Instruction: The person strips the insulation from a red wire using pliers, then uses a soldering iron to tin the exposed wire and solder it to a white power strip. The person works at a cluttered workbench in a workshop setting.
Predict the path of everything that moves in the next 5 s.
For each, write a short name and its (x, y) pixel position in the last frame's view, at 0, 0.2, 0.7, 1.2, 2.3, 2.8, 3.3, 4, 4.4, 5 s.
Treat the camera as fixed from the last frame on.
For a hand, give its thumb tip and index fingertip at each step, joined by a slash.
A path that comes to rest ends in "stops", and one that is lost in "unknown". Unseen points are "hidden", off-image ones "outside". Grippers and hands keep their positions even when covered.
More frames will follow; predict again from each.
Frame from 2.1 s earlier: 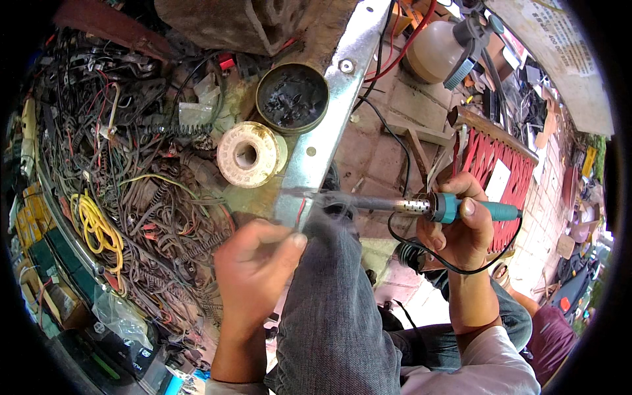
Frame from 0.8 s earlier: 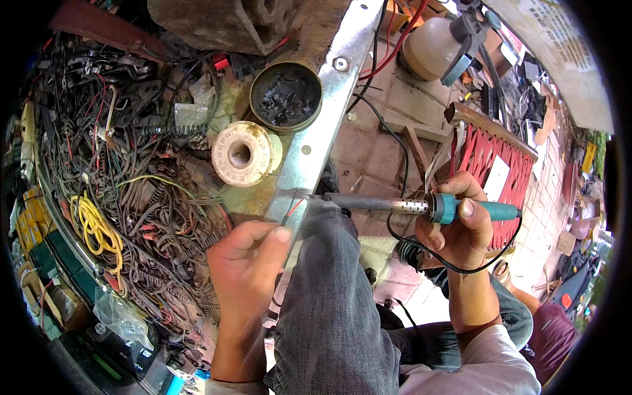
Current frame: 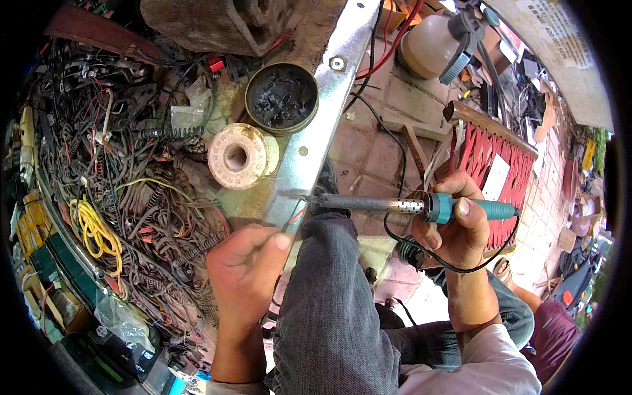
left hand: (280, 240)/(284, 241) (276, 237)/(285, 241) (273, 234)/(283, 242) (273, 235)/(282, 242) (293, 244)/(288, 244) (293, 242)/(284, 242) (294, 241)/(281, 241) (292, 244)/(288, 244) (294, 245)/(290, 244) (288, 244)/(288, 242)

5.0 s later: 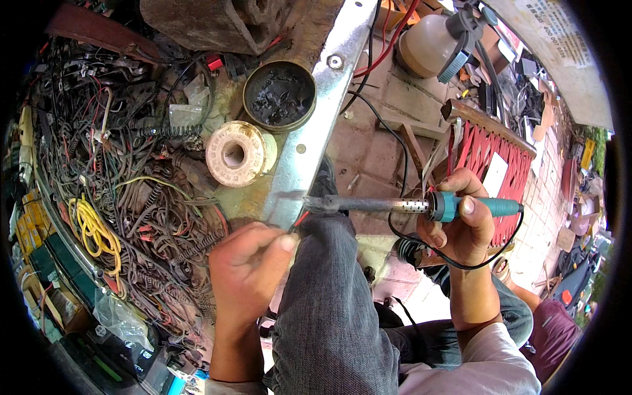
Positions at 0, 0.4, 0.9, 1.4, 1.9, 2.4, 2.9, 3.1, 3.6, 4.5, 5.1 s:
teal-handled soldering iron: (437, 206) (439, 206) (439, 207) (450, 143) (398, 128) hidden (569, 210) (538, 187) (554, 192) (579, 200) (565, 205)
short black cable with red lead: (291, 230) (288, 229) (288, 228) (280, 227) (280, 227) (268, 267) (486, 186) (478, 171) (465, 200) (457, 144) (445, 151)
white rectangular circuit board: (495, 174) (495, 174) (495, 174) (495, 174) (495, 174) (495, 174) (495, 174) (495, 174) (495, 174) (480, 170) (476, 169)
left hand: (287, 242)/(287, 240) (279, 236)/(287, 240) (279, 236)/(287, 242) (271, 235)/(281, 242) (274, 236)/(283, 242) (261, 235)/(264, 231) (494, 205)/(479, 194) (484, 187)/(473, 186) (472, 216)/(460, 200) (464, 159)/(467, 133) (439, 173)/(459, 141)
right hand: (468, 204)/(447, 185) (469, 204)/(447, 185) (469, 205)/(448, 187) (479, 163)/(458, 114) (395, 143)/(394, 94) unknown

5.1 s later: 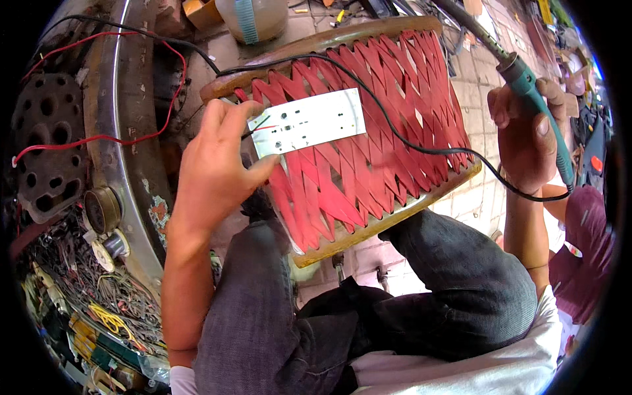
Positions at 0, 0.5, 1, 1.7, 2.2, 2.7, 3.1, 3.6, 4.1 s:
teal-handled soldering iron: (518, 77) hidden hidden hidden hidden (81, 228) (64, 184) (59, 187) (83, 189)
short black cable with red lead: (248, 134) (284, 156) (173, 328) (167, 302) (156, 310) (177, 339) (179, 310) (201, 307) (203, 304)
white rectangular circuit board: (307, 121) (318, 161) (184, 297) (154, 285) (149, 283) stops
left hand: (263, 159)/(256, 111) (288, 187)/(274, 145) (208, 331)/(163, 305) (177, 299)/(149, 293) (162, 312)/(147, 301) (176, 338)/(174, 336) (183, 318)/(184, 311) (194, 309)/(198, 301) (193, 304)/(201, 296)

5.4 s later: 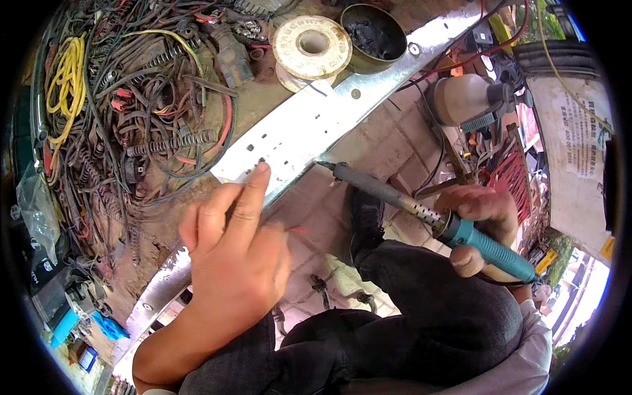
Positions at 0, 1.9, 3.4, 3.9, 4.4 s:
teal-handled soldering iron: (449, 228) (412, 255) (403, 259) (406, 258) (410, 256)
left hand: (271, 245)/(268, 233) (265, 248)/(260, 243) unknown
right hand: (441, 271)/(465, 209) (399, 289)/(425, 242) (389, 285)/(415, 255) (396, 295)/(423, 248) (399, 293)/(426, 246)

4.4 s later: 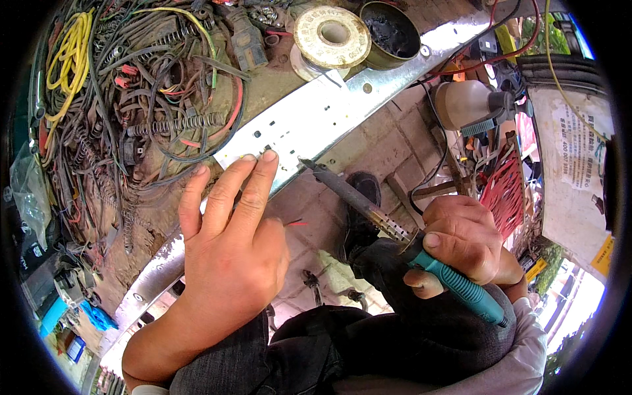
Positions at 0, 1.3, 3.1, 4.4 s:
right hand: (403, 288)/(436, 240) (413, 283)/(443, 229) (409, 273)/(425, 227) (412, 276)/(429, 225)

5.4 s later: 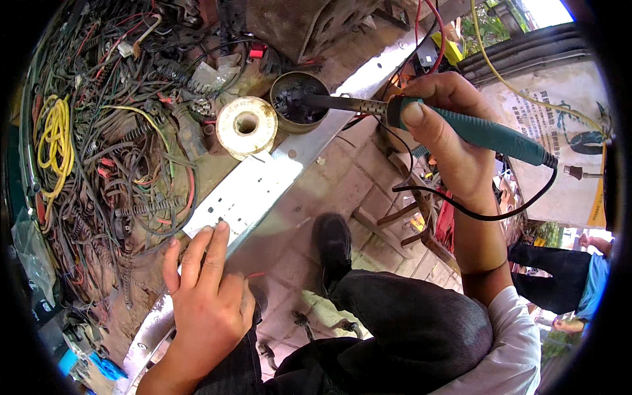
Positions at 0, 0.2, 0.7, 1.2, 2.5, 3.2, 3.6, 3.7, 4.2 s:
teal-handled soldering iron: (415, 115) (415, 114) (429, 192) (362, 274) (354, 269) (360, 272) (389, 241) (385, 248) (364, 254)
right hand: (409, 112)/(410, 96) (406, 111)/(407, 95) (488, 205)/(434, 163) (361, 307)/(364, 261) (356, 301)/(358, 251) (362, 302)/(362, 252) (392, 263)/(389, 224) (386, 268)/(384, 227) (367, 279)/(370, 233)

